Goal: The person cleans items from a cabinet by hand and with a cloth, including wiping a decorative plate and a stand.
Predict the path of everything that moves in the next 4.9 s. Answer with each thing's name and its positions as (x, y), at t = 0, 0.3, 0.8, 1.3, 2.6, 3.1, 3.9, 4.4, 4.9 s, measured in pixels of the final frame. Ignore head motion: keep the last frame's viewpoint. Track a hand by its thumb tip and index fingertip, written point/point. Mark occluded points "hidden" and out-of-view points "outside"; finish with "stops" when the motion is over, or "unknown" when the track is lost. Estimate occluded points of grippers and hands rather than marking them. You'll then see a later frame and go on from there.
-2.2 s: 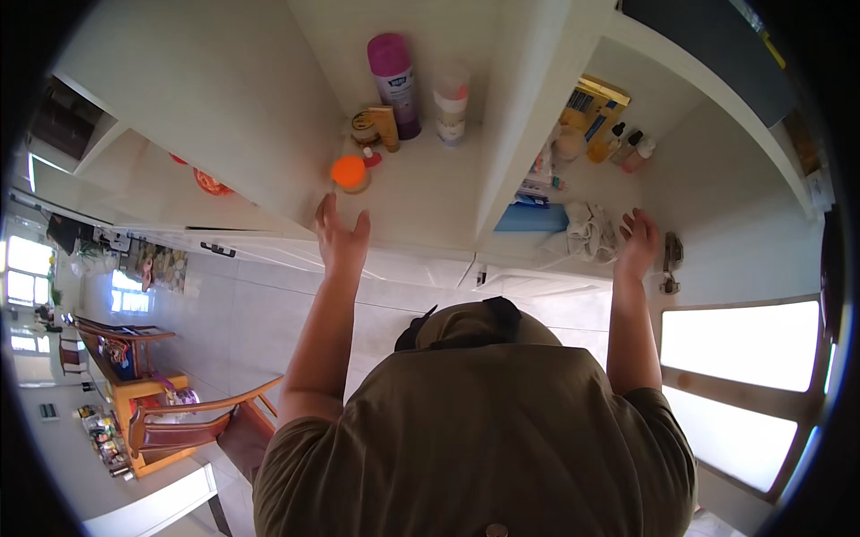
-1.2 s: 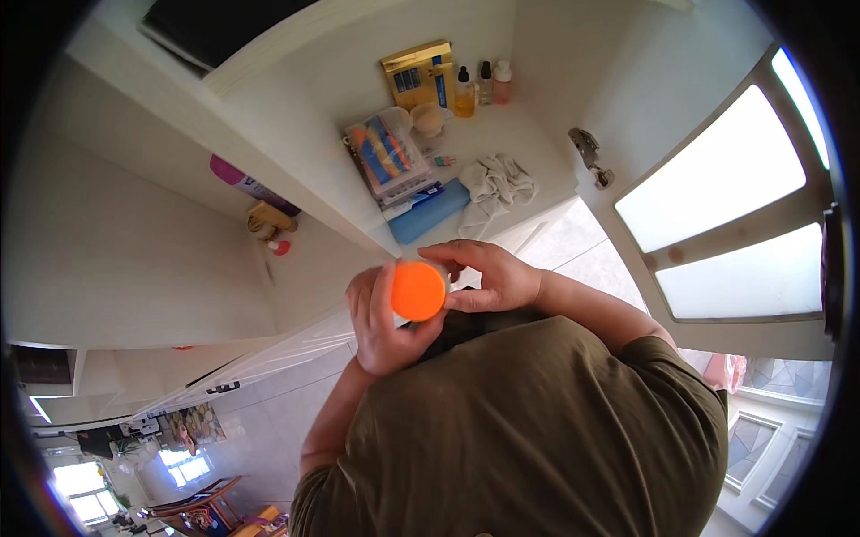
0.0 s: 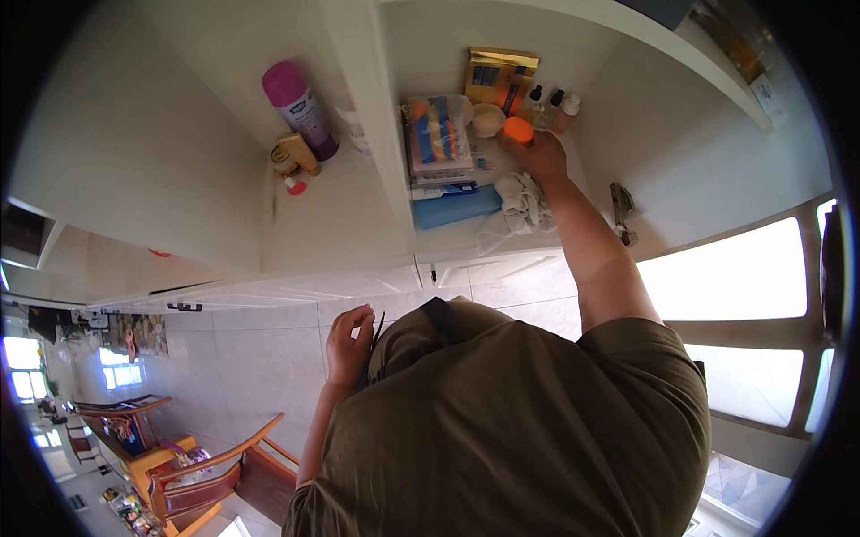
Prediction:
small pink bottle with white cap: (296, 187) (296, 187) (296, 187) (300, 188) (388, 251) (468, 234) (464, 262) (504, 270) (530, 301)
left hand: (370, 320)/(366, 311) (377, 308)/(376, 299) (325, 271)/(326, 265) (305, 189)/(293, 183) (373, 274)/(364, 204) (451, 264)/(440, 190) (447, 286)/(410, 220) (490, 297)/(473, 247) (531, 322)/(501, 308)
right hand: (505, 141)/(520, 139) (519, 141)/(533, 127) (498, 135)/(516, 115) (551, 129)/(551, 135) (414, 265)/(395, 246) (496, 248)/(478, 225) (529, 270)/(518, 233) (565, 266)/(547, 232) (584, 275)/(560, 247)

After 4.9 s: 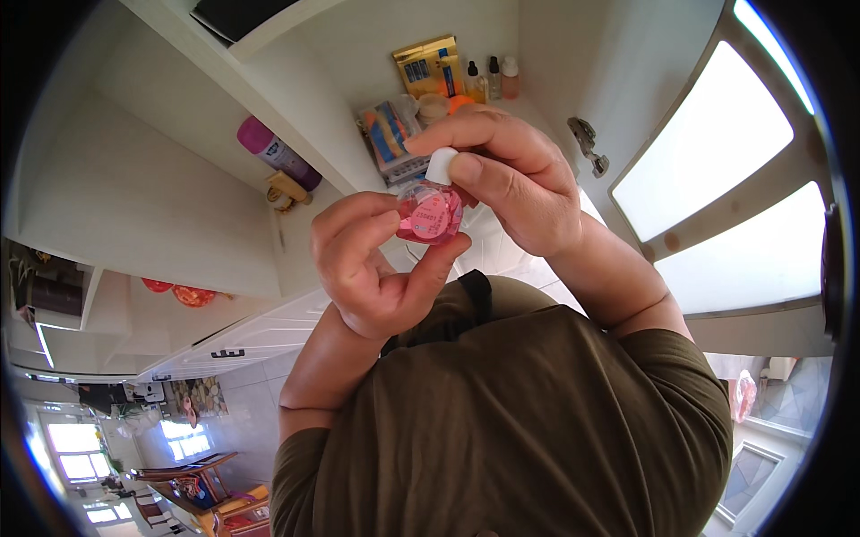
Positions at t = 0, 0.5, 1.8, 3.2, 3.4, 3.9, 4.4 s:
small pink bottle with white cap: (431, 211) (432, 209) (432, 215) (466, 130) stops
left hand: (465, 242)/(391, 217) (470, 240)/(396, 214) (475, 247)/(405, 226) (316, 278)/(304, 269) (314, 216)/(280, 209) (316, 191)/(286, 186) (319, 204)/(296, 197)
right hand: (458, 165)/(420, 150) (461, 165)/(417, 148) (448, 168)/(412, 156) (472, 129)/(471, 116) (490, 123)/(487, 105) (511, 208)/(507, 191) (478, 220)/(473, 205)

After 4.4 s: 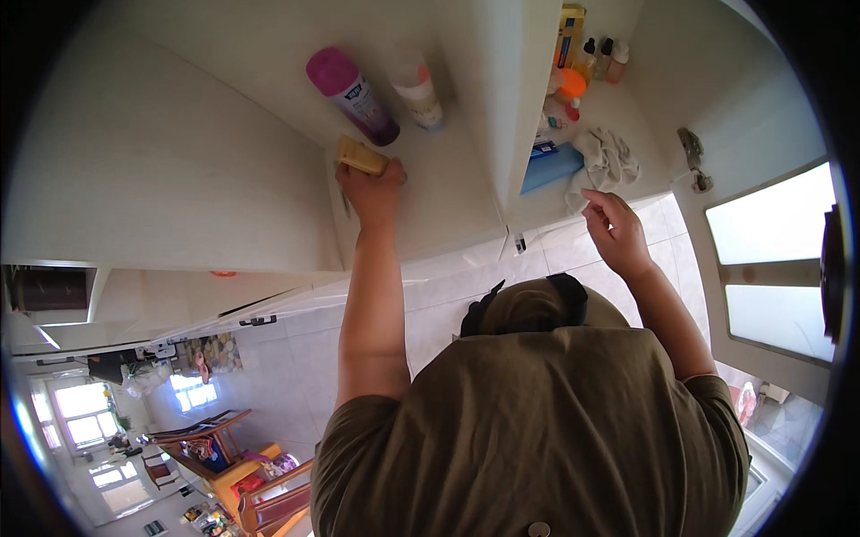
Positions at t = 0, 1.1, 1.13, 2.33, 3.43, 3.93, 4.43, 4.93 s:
gold cosmetic tube: (361, 157) (328, 307) (328, 311) (368, 301) (399, 283) (409, 284) (416, 281) (425, 268)
round cream jar with yellow label: hidden (364, 268) (365, 272) (405, 261) (451, 243) (460, 237) (464, 232) (473, 247)
tan beaded bracelet: hidden (380, 176) (379, 177) (408, 240) (437, 256) (450, 250) (464, 243) (474, 254)
left hand: (396, 162)/(364, 151) (322, 291)/(332, 247) (324, 297)/(333, 251) (378, 283)/(383, 241) (408, 264)/(440, 231) (409, 260)/(444, 218) (427, 268)/(464, 227) (455, 284)/(479, 234)
right hand: (591, 214)/(587, 196) (402, 200)/(398, 193) (404, 197)/(400, 191) (436, 269)/(421, 259) (469, 281)/(446, 267) (480, 282)/(490, 275) (492, 262)/(493, 257) (496, 273)/(480, 257)

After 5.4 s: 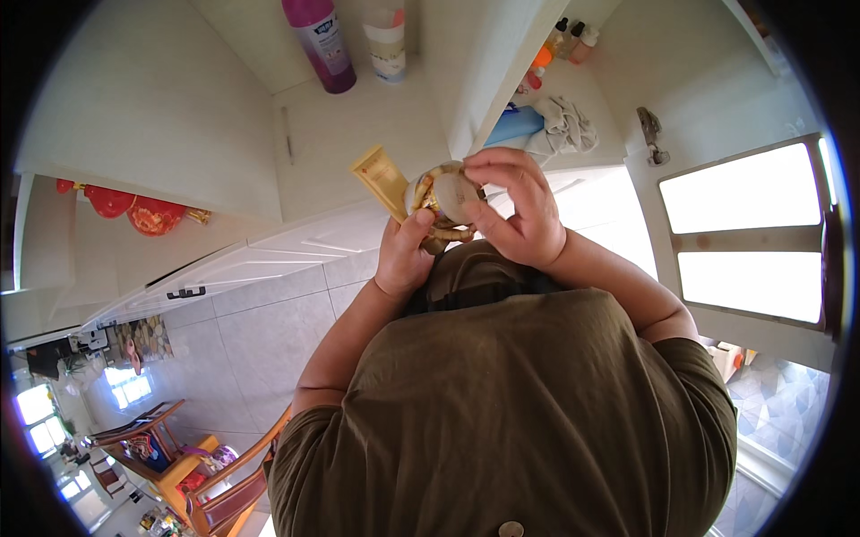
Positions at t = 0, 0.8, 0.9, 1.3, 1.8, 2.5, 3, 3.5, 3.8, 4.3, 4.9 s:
gold cosmetic tube: (392, 192) (398, 196) (396, 195) (396, 187) (397, 173) (445, 187) (486, 164) (532, 175) (568, 203) (523, 155) (465, 215)
round cream jar with yellow label: (445, 196) (455, 213) (451, 210) (447, 204) (455, 200) (501, 194) (532, 181) (577, 194) (587, 194) (581, 91) (551, 66)
tan beaded bracelet: (443, 203) (452, 214) (448, 212) (444, 207) (445, 202) (491, 188) (544, 180) (595, 194) (604, 192) (586, 105) (553, 76)
left hand: (422, 208)/(444, 180) (422, 222)/(452, 196) (410, 215)/(447, 194) (399, 203)/(437, 183) (398, 202)/(446, 172) (510, 247)/(460, 141) (537, 223)/(486, 141) (567, 244)/(543, 143) (566, 236)/(589, 154) (541, 184)/(521, 165) (466, 227)/(462, 194)
right hand: (469, 203)/(476, 173) (481, 189)/(483, 189) (481, 190)/(483, 191) (482, 199)/(487, 195) (493, 197)/(485, 181) (511, 233)/(512, 151) (555, 199)/(520, 149) (592, 228)/(573, 150) (590, 218)/(590, 154) (573, 112)/(580, 93) (547, 82)/(565, 81)

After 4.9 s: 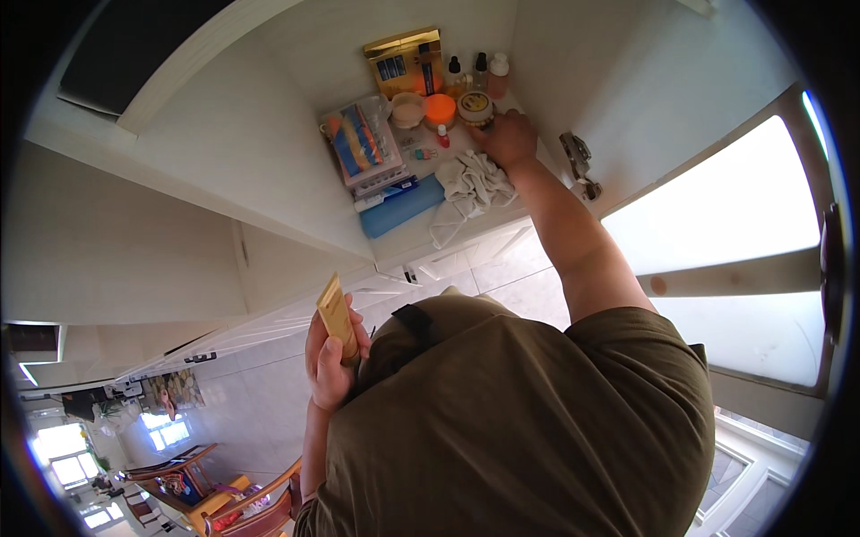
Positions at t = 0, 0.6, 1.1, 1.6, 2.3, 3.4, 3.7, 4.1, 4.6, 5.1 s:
gold cosmetic tube: (337, 320) (399, 241) (500, 179) (459, 205) (381, 278) (466, 192) (466, 191) (463, 185) (478, 152) (521, 85)
left hand: (327, 336)/(344, 296) (406, 277)/(383, 232) (419, 287)/(402, 234) (365, 298)/(359, 258) (310, 314)/(311, 241) outside outside outside outside (298, 430)/(310, 402)
right hand: (470, 130)/(494, 120) (449, 224)/(435, 215) (519, 176)/(505, 194) (478, 213)/(444, 196) (454, 323)/(422, 242) (547, 212)/(502, 186) (546, 208)/(501, 188) (545, 202)/(501, 188) (551, 166)/(512, 158) (513, 81)/(523, 81)

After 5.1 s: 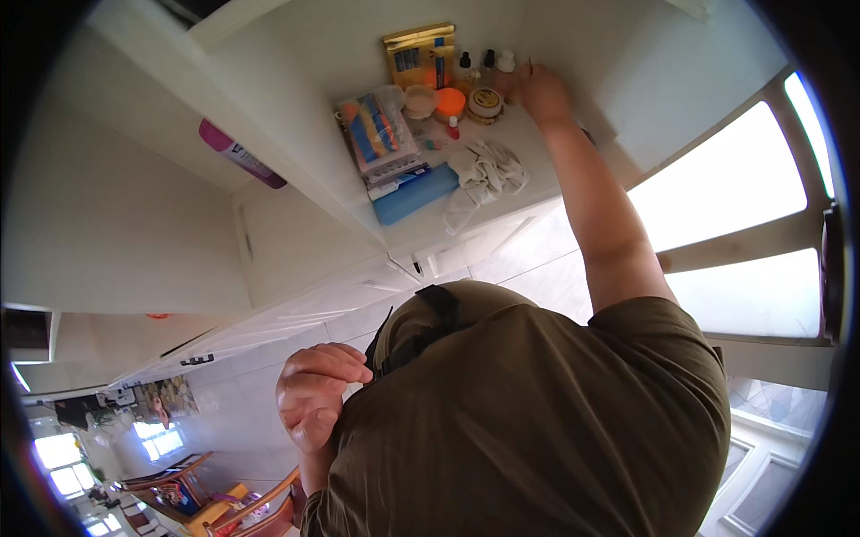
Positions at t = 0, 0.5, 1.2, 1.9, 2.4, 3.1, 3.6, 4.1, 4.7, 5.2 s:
gold cosmetic tube: (524, 81) (514, 83) (506, 83) (506, 83) (506, 83) (506, 83) (506, 83) (506, 83) hidden hidden
purple spray can: (242, 154) (242, 154) (239, 150) (216, 240) (225, 326) (284, 379) (364, 363) (578, 255) hidden hidden
white bottle with clear cap: hidden (298, 135) (298, 135) (295, 135) (253, 199) (553, 111) (533, 85) (554, 92) stops
left hand: (329, 420)/(340, 388) (303, 345)/(308, 329) (275, 156)/(250, 157) (275, 240)/(254, 230) (282, 320)/(257, 300) (349, 355)/(295, 298) (406, 345)/(362, 281) (501, 318)/(492, 223) (661, 238)/(658, 48) unknown
right hand: (517, 76)/(525, 77) (507, 78)/(522, 72) (464, 214)/(455, 203) (295, 158)/(319, 136) (270, 225)/(281, 201) (532, 134)/(556, 130) (514, 110)/(535, 106) (523, 283)/(521, 219) (695, 295)/(697, 70) unknown

